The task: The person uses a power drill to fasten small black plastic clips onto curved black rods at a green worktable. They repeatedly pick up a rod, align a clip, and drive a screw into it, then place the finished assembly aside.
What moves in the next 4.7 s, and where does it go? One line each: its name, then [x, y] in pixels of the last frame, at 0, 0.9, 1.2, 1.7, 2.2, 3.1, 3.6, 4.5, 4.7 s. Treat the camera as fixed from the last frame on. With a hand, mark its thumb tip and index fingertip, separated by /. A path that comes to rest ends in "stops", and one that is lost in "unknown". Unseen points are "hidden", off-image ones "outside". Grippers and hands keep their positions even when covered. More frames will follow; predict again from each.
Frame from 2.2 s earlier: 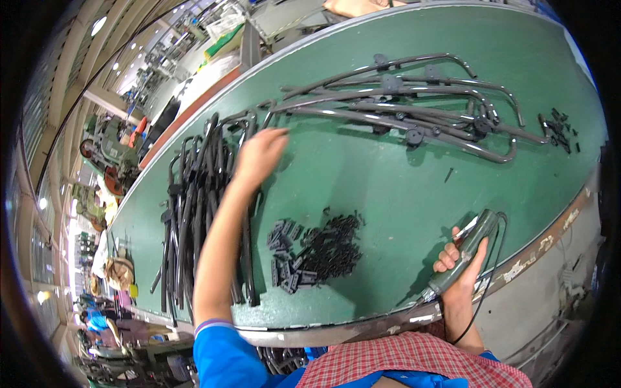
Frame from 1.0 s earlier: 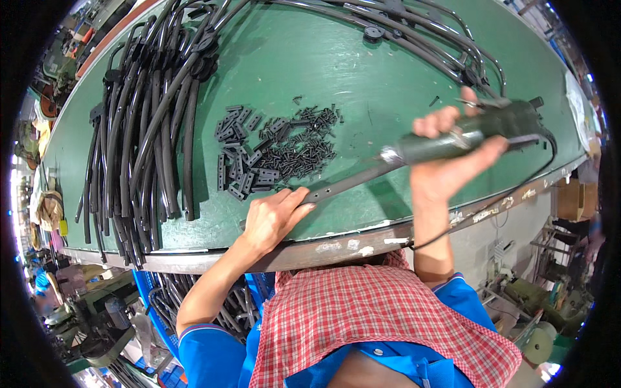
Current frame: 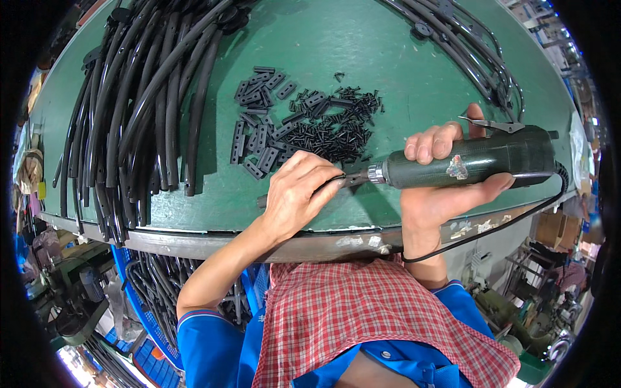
green electric screwdriver: [461, 161] [450, 158] [434, 170] [433, 173] [422, 165] [431, 173] [490, 199] [457, 149] [477, 172]
curved black rod: [398, 169] [408, 164] [412, 164] [412, 164] [412, 164] [428, 157] [421, 162] [411, 165] [411, 167]
small black plastic clip: hidden hidden [304, 151] [311, 96] [390, 150] [351, 178] [360, 179] [359, 180] [355, 178]
left hand: [338, 188]/[337, 170] [339, 202]/[341, 164] [307, 152]/[309, 138] [306, 96]/[307, 98] [384, 139]/[385, 143] [345, 187]/[345, 174] [354, 189]/[353, 174] [357, 191]/[353, 171] [358, 186]/[350, 164]
right hand: [519, 191]/[468, 102] [496, 152]/[459, 118] [470, 157]/[434, 132] [469, 160]/[432, 135] [455, 153]/[418, 132] [470, 154]/[428, 133] [526, 258]/[499, 116] [495, 183]/[448, 88] [529, 219]/[493, 101]

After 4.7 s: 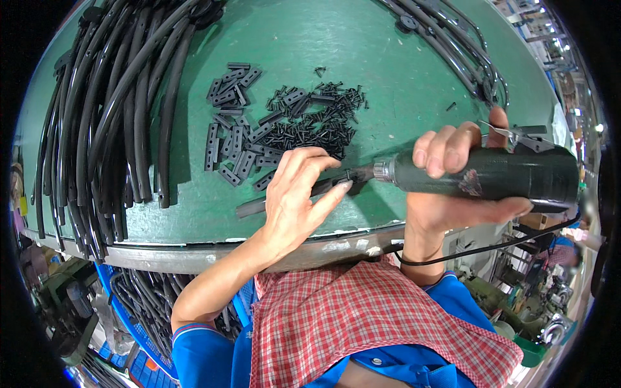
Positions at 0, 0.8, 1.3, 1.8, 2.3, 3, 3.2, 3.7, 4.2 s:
green electric screwdriver: [475, 175] [474, 172] [484, 204] [446, 194] [461, 187] [446, 184] [444, 185] [444, 186] [443, 177]
curved black rod: [398, 165] [398, 164] [403, 163] [395, 166] [378, 83] outside stops
curved black rod: hidden hidden hidden hidden outside outside outside [438, 14] [450, 13]
left hand: [343, 188]/[334, 165] [342, 195]/[342, 182] [336, 192]/[338, 170] [338, 194]/[334, 174] [265, 150]/[264, 128] outside outside [395, 3]/outside outside
right hand: [529, 223]/[494, 100] [535, 205]/[488, 97] [529, 263]/[500, 114] [465, 225]/[409, 124] [495, 184]/[467, 151] [466, 178]/[447, 157] [463, 182]/[445, 159] [461, 187]/[443, 160] [463, 173]/[442, 153]

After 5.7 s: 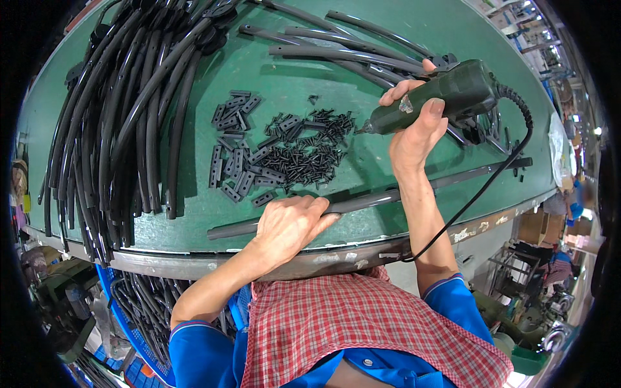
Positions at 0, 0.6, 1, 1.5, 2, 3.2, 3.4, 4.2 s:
green electric screwdriver: [427, 102] [453, 172] [441, 184] [437, 184] [417, 191] [415, 193] [428, 195] [389, 192]
curved black rod: [398, 194] [386, 197] [376, 200] [378, 200] [363, 202] [368, 198] [365, 199] [366, 204]
small black plastic clip: hidden hidden hidden hidden [253, 149] [300, 214] stops
left hand: [333, 220]/[317, 211] [331, 213]/[322, 189] [321, 212]/[326, 196] [325, 221]/[333, 200] [254, 153]/[255, 145] [290, 217]/[292, 206] [294, 217]/[294, 208] [300, 218]/[297, 212]
right hand: [440, 103]/[424, 63] [511, 186]/[473, 124] [499, 197]/[453, 132] [490, 195]/[449, 138] [458, 181]/[424, 153] [454, 180]/[418, 156] [477, 195]/[432, 150] [444, 229]/[335, 140]

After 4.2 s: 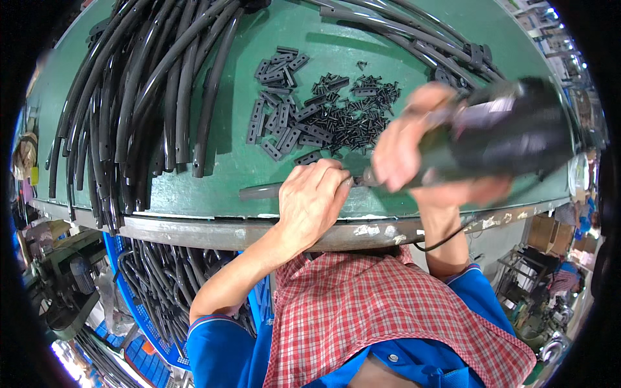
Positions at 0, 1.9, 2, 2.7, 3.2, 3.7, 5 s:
green electric screwdriver: [475, 141] [435, 214] [432, 220] [463, 189] [467, 192] [460, 186] [494, 148]
curved black rod: [408, 178] [400, 180] [401, 180] outside outside outside hidden
curved black rod: [471, 60] [471, 60] [471, 60] [471, 60] [471, 60] [481, 60] [424, 172]
left hand: [344, 185]/[342, 177] [331, 196]/[333, 176] [330, 197]/[332, 176] [168, 84]/[168, 46] [69, 37]/[70, 31] [393, 38]/[408, 22] [358, 184]/[358, 157]
right hand: [519, 182]/[423, 86] [443, 227]/[375, 120] [428, 224]/[363, 125] [495, 187]/[466, 156] [487, 188]/[469, 166] [480, 182]/[460, 162] [543, 186]/[502, 95]

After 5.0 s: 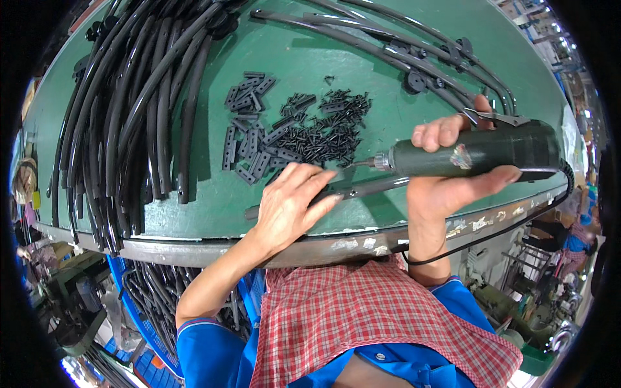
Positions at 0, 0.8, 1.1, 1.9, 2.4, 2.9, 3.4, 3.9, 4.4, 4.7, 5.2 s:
green electric screwdriver: [466, 155] [450, 172] [452, 185] [430, 175] [430, 177] [428, 177] [429, 176] [479, 213] [434, 217] [463, 177] [459, 176]
curved black rod: [403, 180] [393, 185] [393, 187] [387, 183] [387, 183] [387, 183] [407, 178] [405, 179] [395, 183] stops
small black plastic clip: hidden hidden hidden hidden hidden [272, 173] [341, 194] [347, 192] stops
left hand: [332, 200]/[331, 174] [327, 202]/[333, 188] [328, 204]/[331, 189] [269, 188]/[266, 172] [269, 183]/[264, 178] [269, 174]/[258, 165] [337, 204]/[336, 190] [339, 204]/[339, 187] [342, 208]/[340, 192] [341, 206]/[341, 192] [334, 190]/[329, 172]
right hand: [524, 191]/[474, 95] [511, 194]/[456, 105] [508, 212]/[458, 117] [470, 163]/[430, 138] [469, 163]/[430, 140] [466, 162]/[429, 142] [467, 162]/[427, 140] [519, 271]/[501, 137] [432, 274]/[415, 149] [521, 218]/[470, 104] [518, 229]/[477, 102]

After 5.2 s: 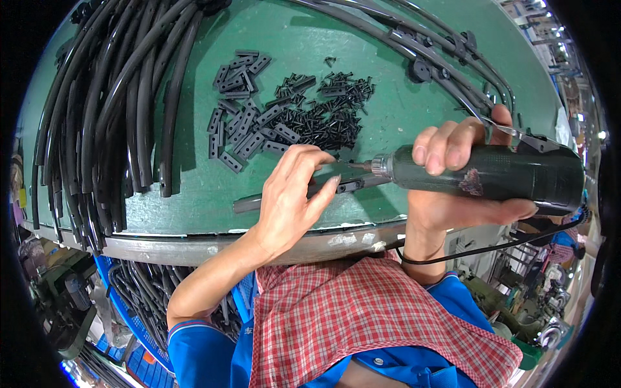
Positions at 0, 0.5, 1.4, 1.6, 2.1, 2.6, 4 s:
green electric screwdriver: [477, 175] [473, 176] [479, 188] [478, 182] [481, 223] [485, 180] [446, 183]
curved black rod: [398, 175] [394, 173] [400, 178] [405, 181] [399, 181] [398, 176] outside
left hand: [333, 181]/[328, 161] [337, 183]/[337, 157] [339, 191]/[337, 178] [341, 197]/[345, 178] [337, 197]/[338, 175] [341, 195]/[340, 176] [393, 17]/[405, 5]
right hand: [532, 234]/[502, 98] [531, 231]/[497, 98] [538, 238]/[506, 108] [540, 224]/[501, 104] [520, 296]/[502, 123] [541, 190]/[516, 121] [466, 180]/[446, 160]

